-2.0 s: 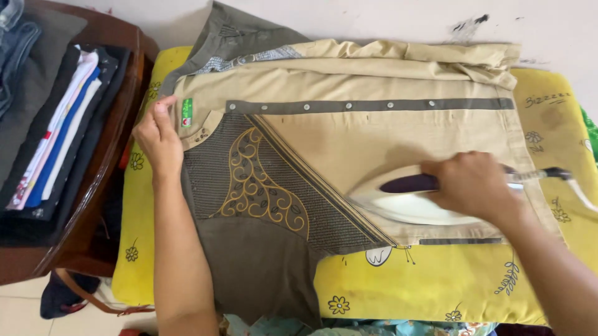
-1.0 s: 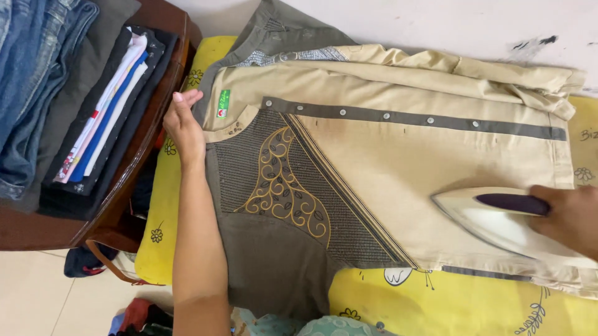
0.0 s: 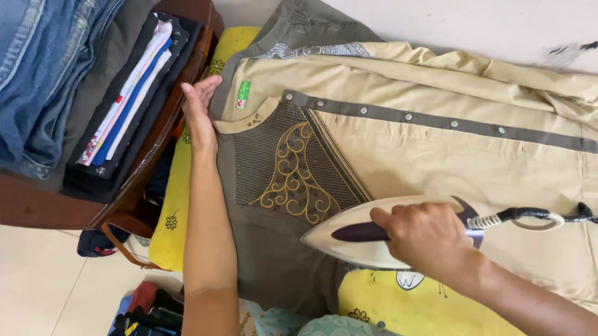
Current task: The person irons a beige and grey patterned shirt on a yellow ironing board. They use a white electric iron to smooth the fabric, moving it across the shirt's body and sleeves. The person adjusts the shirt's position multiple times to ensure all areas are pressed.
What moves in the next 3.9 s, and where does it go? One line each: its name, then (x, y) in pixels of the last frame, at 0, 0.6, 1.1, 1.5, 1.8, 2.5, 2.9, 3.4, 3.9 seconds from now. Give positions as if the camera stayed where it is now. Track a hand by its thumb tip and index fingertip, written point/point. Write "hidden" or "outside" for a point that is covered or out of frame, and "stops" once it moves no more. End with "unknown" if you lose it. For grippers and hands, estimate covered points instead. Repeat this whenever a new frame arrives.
white and purple electric iron: (392, 233) (441, 239) (495, 158) (508, 284) (509, 233) (548, 286) (559, 167) (583, 297) outside
left hand: (183, 84)/(218, 75) (184, 87)/(219, 78) (190, 85)/(222, 78) (191, 85)/(222, 79) (193, 85)/(224, 79) (195, 85)/(225, 79) (192, 86)/(223, 80) (191, 86)/(222, 79) (187, 85)/(220, 79)
right hand: (398, 231)/(396, 233) (451, 230)/(447, 228) (516, 145)/(507, 140) (510, 270)/(532, 244) (513, 210)/(506, 169) (564, 269)/(557, 223) outside/(572, 105) outside (588, 187)/outside

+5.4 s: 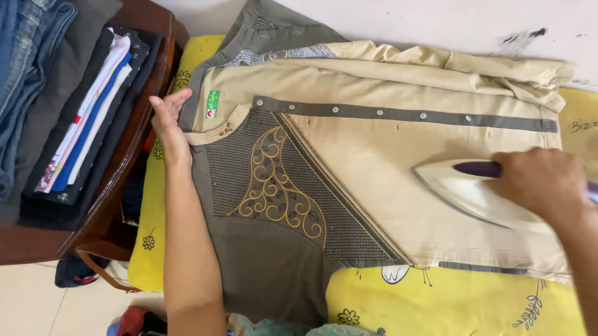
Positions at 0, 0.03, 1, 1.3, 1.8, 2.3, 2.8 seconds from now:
white and purple electric iron: (495, 191) (478, 189) (556, 175) (458, 159) (362, 173) (538, 264) (311, 189)
left hand: (151, 99)/(188, 91) (151, 99)/(188, 90) (155, 99)/(191, 92) (153, 99)/(190, 90) (149, 99)/(189, 90) (153, 100)/(190, 90) (135, 102)/(178, 83)
right hand: (489, 174)/(498, 173) (469, 170)/(478, 170) (559, 159)/(578, 160) (452, 139)/(457, 138) (348, 155)/(350, 156) (554, 258)/(558, 260) (294, 175)/(298, 182)

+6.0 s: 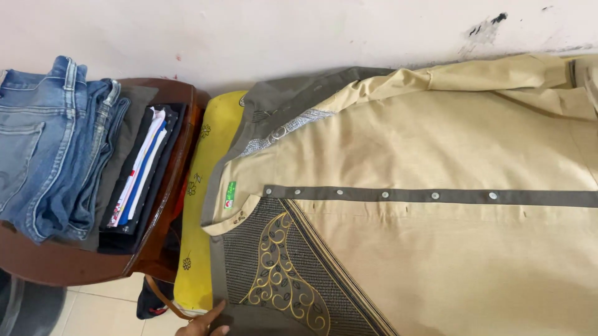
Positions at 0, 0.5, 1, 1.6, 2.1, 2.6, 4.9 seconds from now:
beige and grey patterned shirt: (374, 210) (382, 213) (378, 196) (379, 187) (375, 196) (383, 196) (374, 214)
left hand: (227, 318)/(222, 302) (266, 215)/(272, 183) (261, 216)/(263, 197) (282, 138)/(281, 122) (262, 147)/(264, 140) (262, 162)/(265, 148) (228, 238)/(206, 200)

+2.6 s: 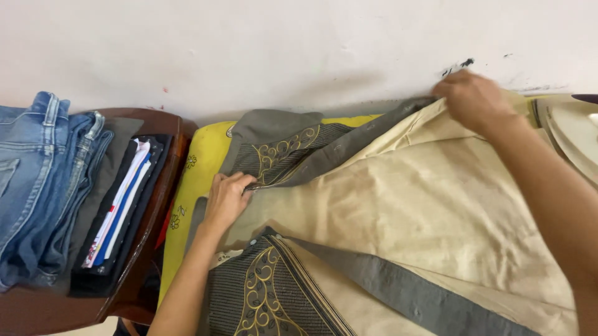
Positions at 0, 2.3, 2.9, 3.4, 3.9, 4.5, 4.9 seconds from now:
beige and grey patterned shirt: (374, 229) (365, 247) (374, 244) (375, 245) (381, 239) (378, 230) (375, 232)
left hand: (251, 195)/(254, 180) (214, 278)/(192, 237) (350, 163)/(354, 138) (342, 143)/(330, 143) (329, 141)/(303, 131) (239, 147)/(222, 158) (243, 152)/(235, 152)

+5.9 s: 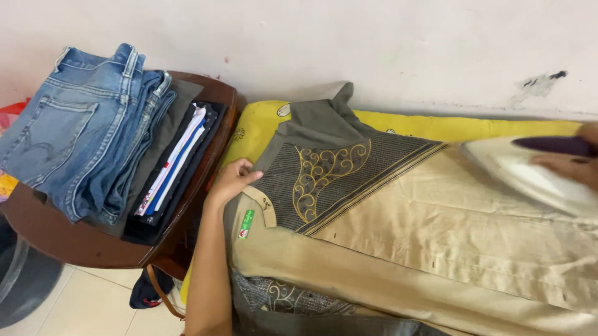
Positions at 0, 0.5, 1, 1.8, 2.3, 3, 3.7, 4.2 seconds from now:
white and purple electric iron: (537, 171) (314, 162) (300, 149) (315, 202) (347, 220) (395, 247) (443, 236) outside
beige and grey patterned shirt: (406, 238) (405, 232) (394, 225) (387, 227) (388, 234) (380, 231) (391, 238) (404, 234)
left hand: (261, 174)/(254, 170) (260, 182)/(254, 162) (254, 190)/(244, 167) (240, 204)/(223, 162) (262, 231)/(272, 226) (258, 225)/(259, 228) (256, 232)/(262, 232) (381, 208)/(377, 193)
right hand: (508, 173)/(553, 166) (292, 163)/(312, 146) (279, 143)/(299, 130) (294, 202)/(313, 183) unknown

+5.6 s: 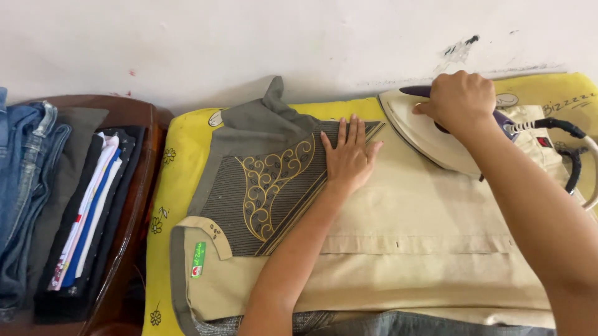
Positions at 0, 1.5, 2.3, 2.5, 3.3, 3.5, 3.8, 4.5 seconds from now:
white and purple electric iron: (444, 129) (557, 152) (563, 163) (543, 185) (323, 237) (377, 238) (575, 228) (392, 145)
left hand: (380, 140)/(361, 119) (378, 143)/(359, 120) (379, 144)/(359, 121) (375, 152)/(358, 127) (242, 211)/(236, 186) stops
right hand: (414, 115)/(449, 110) (542, 126)/(596, 133) (540, 135)/outside (523, 175)/(552, 161) (302, 247)/(305, 232) (348, 246)/(361, 228) (543, 225)/(577, 212) (355, 147)/(387, 130)

